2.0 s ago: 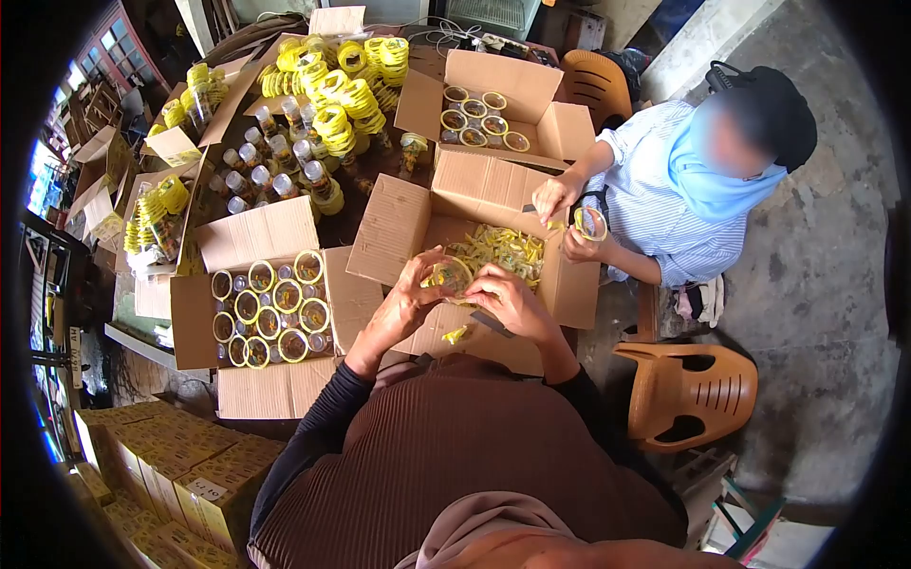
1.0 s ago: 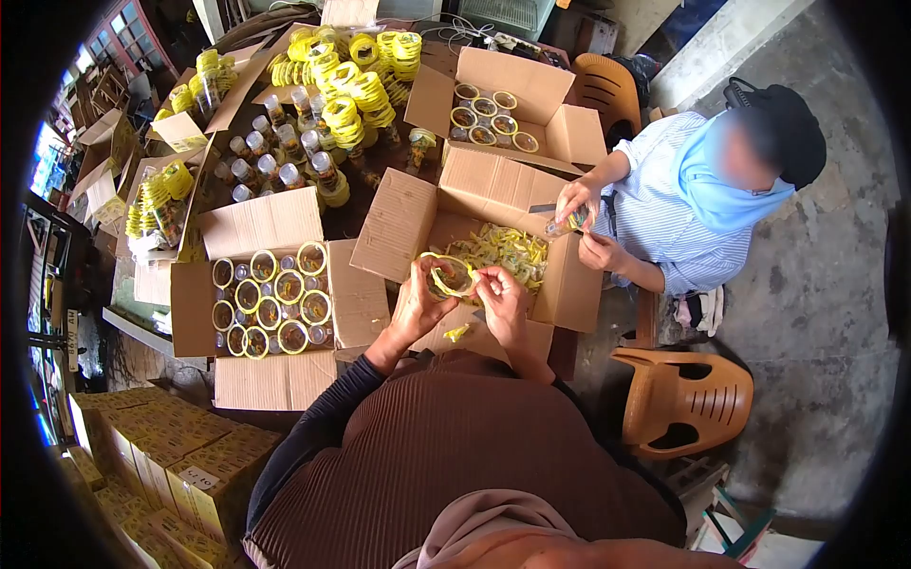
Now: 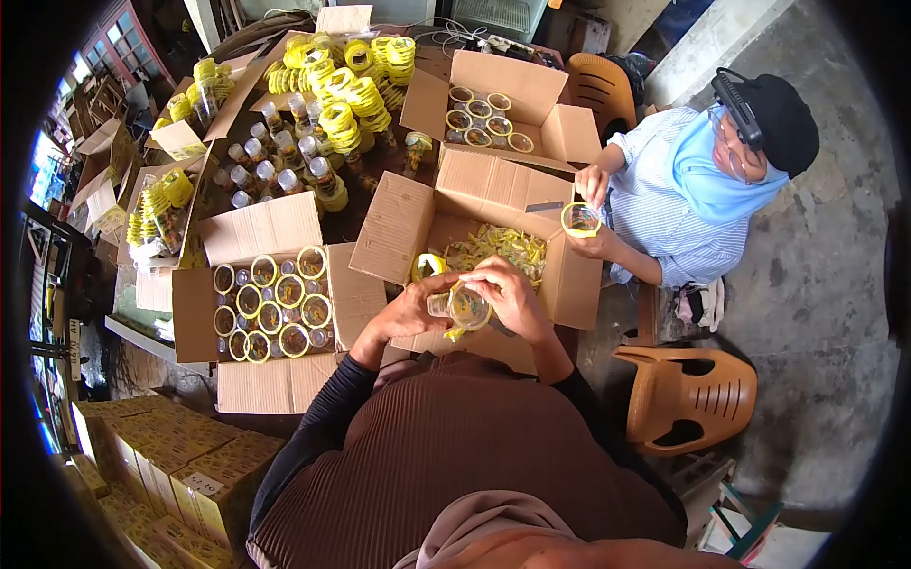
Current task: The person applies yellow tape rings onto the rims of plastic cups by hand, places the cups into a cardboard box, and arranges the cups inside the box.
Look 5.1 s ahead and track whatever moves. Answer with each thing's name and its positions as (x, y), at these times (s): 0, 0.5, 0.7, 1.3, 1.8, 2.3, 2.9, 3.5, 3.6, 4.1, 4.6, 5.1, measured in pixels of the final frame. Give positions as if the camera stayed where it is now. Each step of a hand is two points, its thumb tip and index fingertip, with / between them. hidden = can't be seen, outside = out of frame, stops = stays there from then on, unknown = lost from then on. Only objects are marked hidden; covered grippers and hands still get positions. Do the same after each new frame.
clear plastic cup with yellow rim: (460, 304) (457, 297) (458, 302) (455, 303) (456, 302) (455, 285) (448, 278) (444, 274) (450, 278) (452, 281) (451, 287) (443, 280)
small flat metal blade: (501, 327) (501, 327) (501, 327) (501, 327) (501, 327) (501, 327) (487, 312) (504, 271) (500, 268) (476, 279) (478, 277) (481, 319)
left hand: (453, 323)/(465, 278) (454, 287)/(462, 269) (455, 291)/(464, 277) (451, 289)/(458, 277) (447, 288)/(453, 276) (456, 284)/(444, 250) (443, 281)/(437, 273) (442, 278)/(440, 268) (447, 279)/(444, 269) (457, 284)/(456, 277) (464, 293)/(462, 283) (440, 277)/(437, 269)
right hand: (470, 283)/(464, 267) (475, 282)/(478, 271) (470, 288)/(470, 277) (472, 286)/(472, 279) (511, 260)/(510, 258) (472, 282)/(472, 280) (479, 318)/(489, 293) (499, 278)/(502, 268) (492, 277)/(494, 263) (468, 290)/(472, 283) (474, 281)/(475, 273) (487, 321)/(491, 317)

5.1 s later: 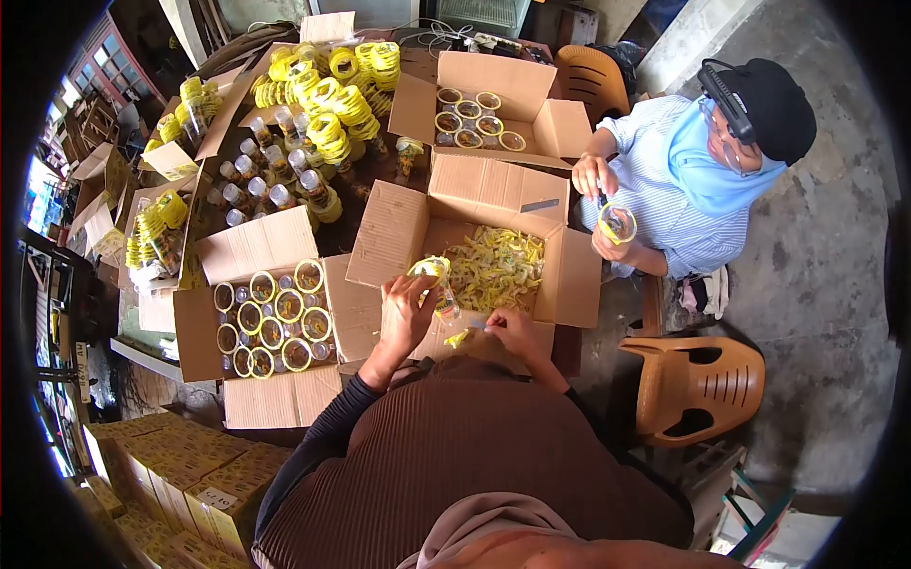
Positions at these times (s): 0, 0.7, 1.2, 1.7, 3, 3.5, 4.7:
clear plastic cup with yellow rim: (438, 289) (464, 303) (468, 309) (469, 316) (465, 296) (467, 294) (466, 286)
small flat metal blade: (480, 324) (497, 331) (494, 319) (490, 309) (494, 297) (495, 292) (502, 301)
left hand: (436, 286)/(432, 278) (458, 296)/(459, 286) (444, 281)/(447, 284) (440, 278)/(450, 288) (475, 304)/(472, 297) (470, 305)/(470, 296) (462, 301)/(468, 291)
right hand: (487, 326)/(490, 321) (488, 277)/(488, 272) (492, 322)/(498, 301) (500, 305)/(504, 303) (493, 289)/(499, 286) (499, 284)/(504, 282) (502, 294)/(508, 292)

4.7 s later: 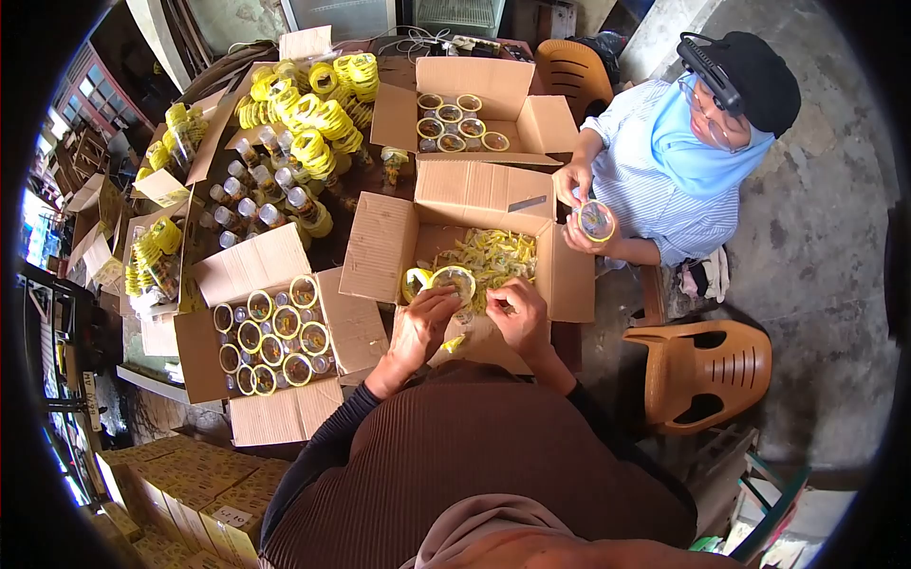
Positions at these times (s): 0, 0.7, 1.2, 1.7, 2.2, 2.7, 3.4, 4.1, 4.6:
clear plastic cup with yellow rim: (454, 290) (458, 300) (448, 297) (457, 309) (464, 310) (488, 311) (484, 320) (461, 325) (431, 335)
small flat metal blade: (491, 303) (493, 313) (487, 317) (493, 328) (493, 328) (493, 328) (493, 328) (493, 328) hidden
left hand: (451, 305)/(456, 295) (454, 312)/(460, 303) (440, 312)/(445, 302) (445, 330)/(461, 321) (452, 333)/(464, 325) (496, 329)/(496, 296) (488, 331)/(481, 306) (484, 335)/(452, 306) (439, 330)/(410, 318)
right hand: (491, 296)/(496, 293) (489, 306)/(494, 304) (498, 317)/(498, 313) (486, 295)/(482, 298) (476, 304)/(486, 291) (503, 296)/(507, 293) (491, 287)/(488, 289) (475, 306)/(477, 307) (463, 341)/(461, 340)

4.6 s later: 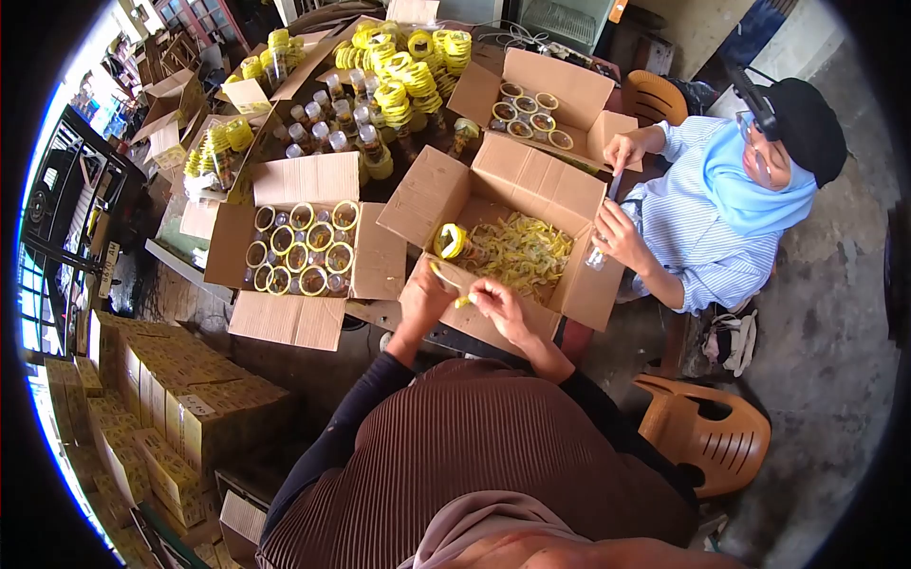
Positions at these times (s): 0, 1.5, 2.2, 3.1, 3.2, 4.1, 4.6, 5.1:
clear plastic cup with yellow rim: (444, 282) (454, 292) (483, 278) (482, 277) (481, 276) (480, 274) (489, 277) (490, 279)
left hand: (455, 284)/(431, 263) (463, 302)/(462, 254) (481, 299)/(489, 275) (473, 294)/(479, 264) (472, 294)/(477, 266) (493, 285)/(488, 275) stops
right hand: (471, 293)/(470, 293) (506, 278)/(511, 278) (510, 275)/(514, 271) (507, 294)/(505, 287) (503, 291)/(504, 285) (509, 287)/(514, 286) (508, 290)/(512, 286) (515, 292)/(519, 291)

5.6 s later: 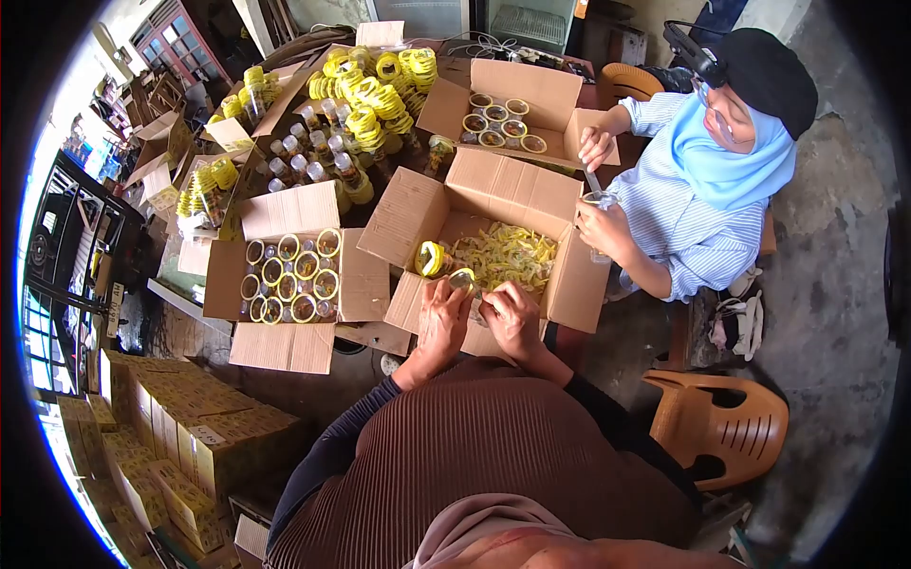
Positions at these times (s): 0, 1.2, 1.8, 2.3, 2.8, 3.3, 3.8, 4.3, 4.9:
clear plastic cup with yellow rim: (464, 290) (454, 294) (463, 294) (464, 286) (467, 282) (461, 268) (475, 282) (463, 286) (475, 289)
small flat metal blade: (480, 297) (483, 311) (489, 304) (493, 314) stops
left hand: (469, 294)/(465, 289) (454, 294)/(454, 283) (459, 305)/(466, 295) (459, 302)/(472, 291) (462, 301)/(475, 291) (461, 285)/(470, 274) (474, 292)/(467, 257) (474, 300)/(464, 269) (474, 299)/(471, 268)
right hand: (483, 300)/(488, 296) (486, 301)/(490, 292) (492, 278)/(494, 277) (489, 281)/(488, 283) (492, 284)/(498, 281) (507, 270)/(510, 266) (495, 271)/(492, 273) (507, 265)/(508, 261) (492, 278)/(497, 278)

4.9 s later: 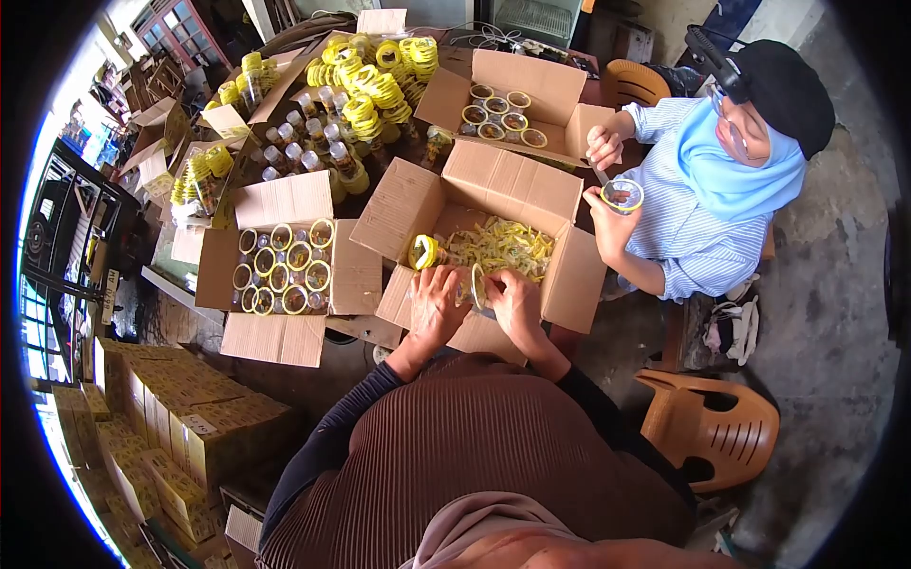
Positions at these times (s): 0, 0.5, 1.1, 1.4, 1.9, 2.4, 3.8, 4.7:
clear plastic cup with yellow rim: (468, 287) (470, 291) (421, 287) (372, 288) (311, 291) (324, 268) (291, 245) (248, 234)
left hand: (467, 298)/(465, 266) (471, 300)/(462, 270) (434, 302)/(422, 269) (377, 300)/(368, 269) (306, 322)/(290, 273) (258, 295)/(248, 278) (252, 292)/(248, 282) (243, 272)/(239, 260)
right hand: (487, 277)/(492, 276) (487, 281)/(491, 278) (445, 297)/(440, 276) (387, 315)/(385, 289) (325, 313)/(328, 287) (317, 294)/(331, 274) (282, 268)/(292, 246) (247, 253)/(253, 204)

